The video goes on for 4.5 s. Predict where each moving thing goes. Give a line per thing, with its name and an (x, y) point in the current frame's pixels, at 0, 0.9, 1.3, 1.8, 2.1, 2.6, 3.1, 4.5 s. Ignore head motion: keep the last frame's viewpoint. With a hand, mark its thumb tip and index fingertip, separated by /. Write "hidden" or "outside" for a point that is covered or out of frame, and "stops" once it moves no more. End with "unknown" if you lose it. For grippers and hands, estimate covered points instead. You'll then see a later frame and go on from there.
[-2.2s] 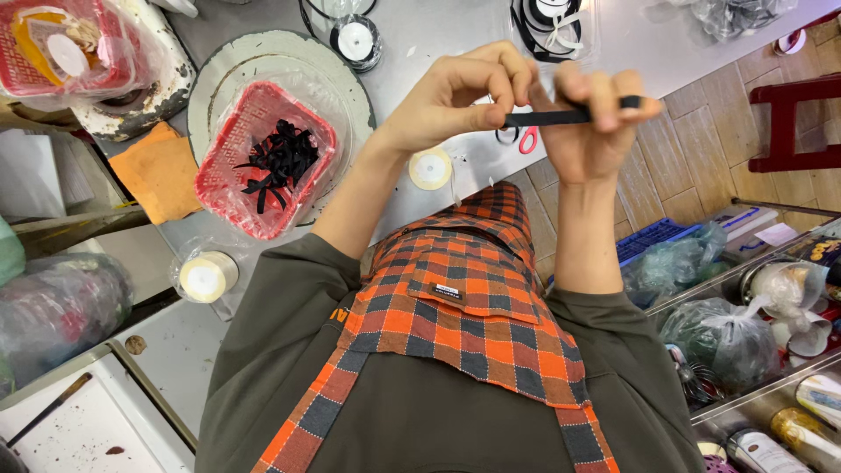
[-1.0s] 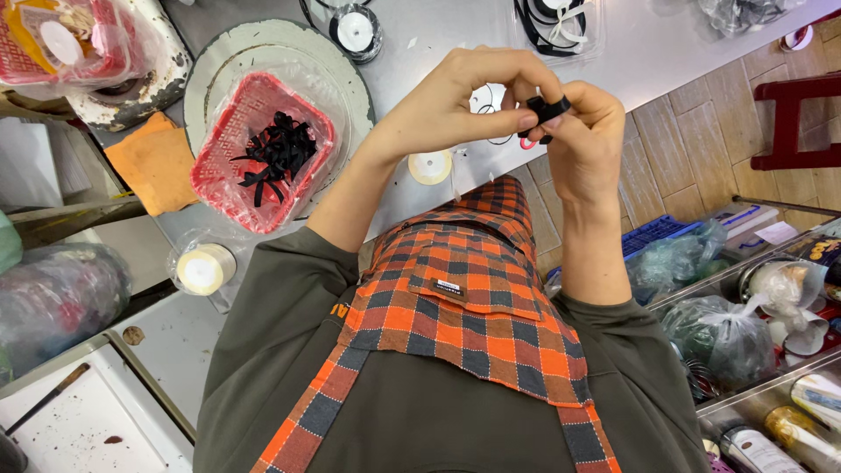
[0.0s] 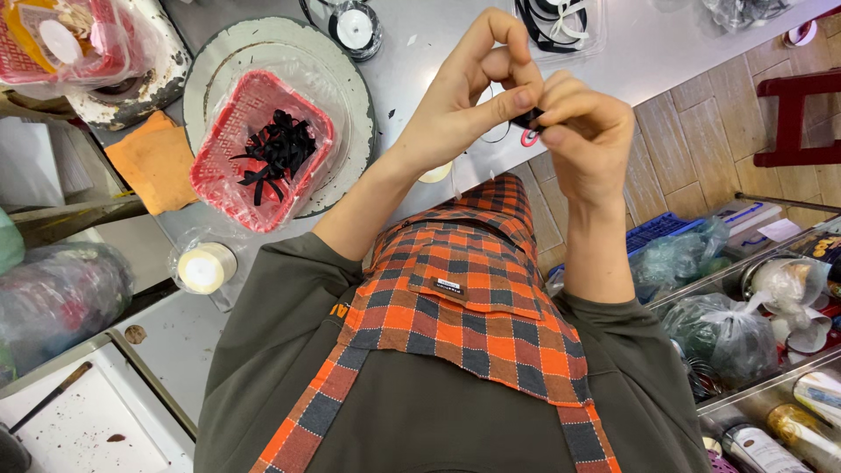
black ribbon bow: (531, 118) (540, 97) (524, 96) (522, 112) (524, 105) (547, 106) (583, 96) (555, 121)
left hand: (531, 101)/(513, 72) (505, 80)/(500, 79) (542, 119)/(528, 48) (535, 139)/(531, 72) (535, 129)/(542, 67) (530, 117)/(528, 49) (531, 131)/(542, 63) (531, 102)/(545, 78)
right hand: (543, 133)/(546, 121) (599, 106)/(616, 105) (591, 105)/(607, 102) (541, 106)/(554, 92) (534, 114)/(550, 92) (542, 112)/(573, 76) (581, 107)/(660, 75) (567, 110)/(585, 96)

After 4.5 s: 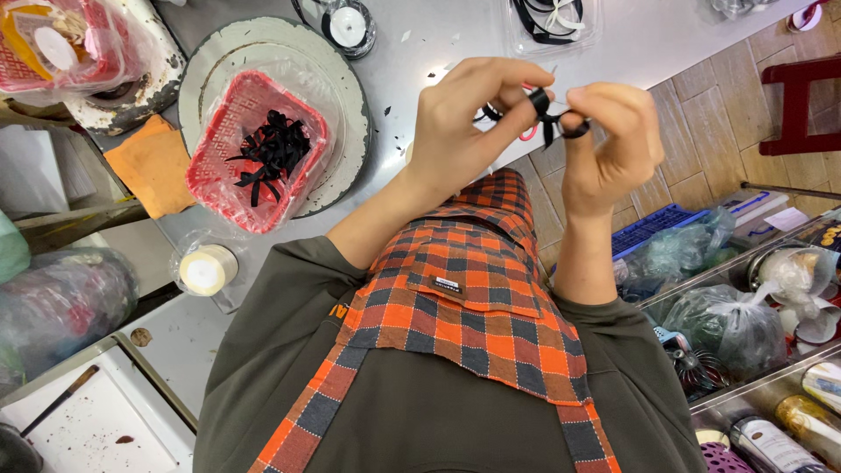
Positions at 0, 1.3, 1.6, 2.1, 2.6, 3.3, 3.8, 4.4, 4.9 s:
black ribbon bow: (551, 118) (583, 126) (570, 119) (554, 119) (560, 113) (552, 112) (559, 80) (524, 29) (524, 34)
pink-handled scissors: (530, 127) (530, 127) (530, 127) (530, 127) (530, 127) (530, 127) (530, 127) (538, 92) (556, 84)
left hand: (525, 99)/(539, 74) (533, 132)/(525, 67) (521, 115)/(536, 81) (530, 107)/(534, 86) (532, 102)/(515, 89) (538, 119)/(539, 77) (536, 121)/(536, 80) (509, 94)/(498, 77) (507, 92)/(500, 76)
right hand: (562, 106)/(580, 92) (611, 103)/(628, 146) (596, 105)/(641, 109) (576, 101)/(601, 103) (588, 108)/(611, 135) (556, 121)/(568, 116) (577, 98)/(589, 65) (526, 125)/(550, 97) (549, 120)/(559, 98)

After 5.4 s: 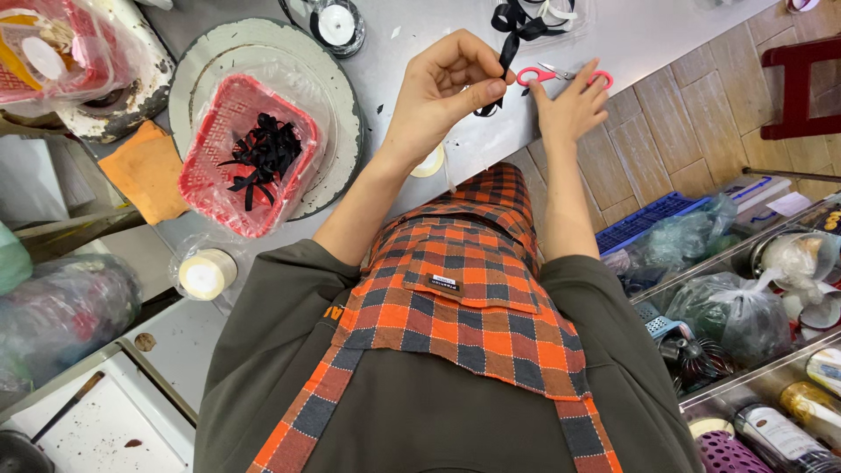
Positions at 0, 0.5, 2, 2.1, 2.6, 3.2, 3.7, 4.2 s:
black ribbon bow: (516, 29) (501, 31) (227, 110) (253, 145) hidden hidden hidden hidden
pink-handled scissors: (562, 76) (558, 96) (449, 163) (444, 158) (528, 122) (503, 128) stops
length of black ribbon: hidden hidden (343, 120) (363, 122) (423, 140) (493, 107) (510, 111) (516, 109)
left hand: (501, 91)/(493, 75) (493, 93)/(492, 80) (301, 140)/(253, 111) (309, 159)/(270, 141) (419, 114)/(395, 73) (486, 123)/(492, 65) (492, 120)/(496, 69) (504, 109)/(512, 52)
right hand: (527, 76)/(601, 54) (549, 108)/(569, 87) (483, 184)/(480, 147) (479, 170)/(476, 138) (526, 140)/(555, 121) (502, 99)/(500, 102) (518, 121)/(509, 84) (524, 112)/(525, 111)

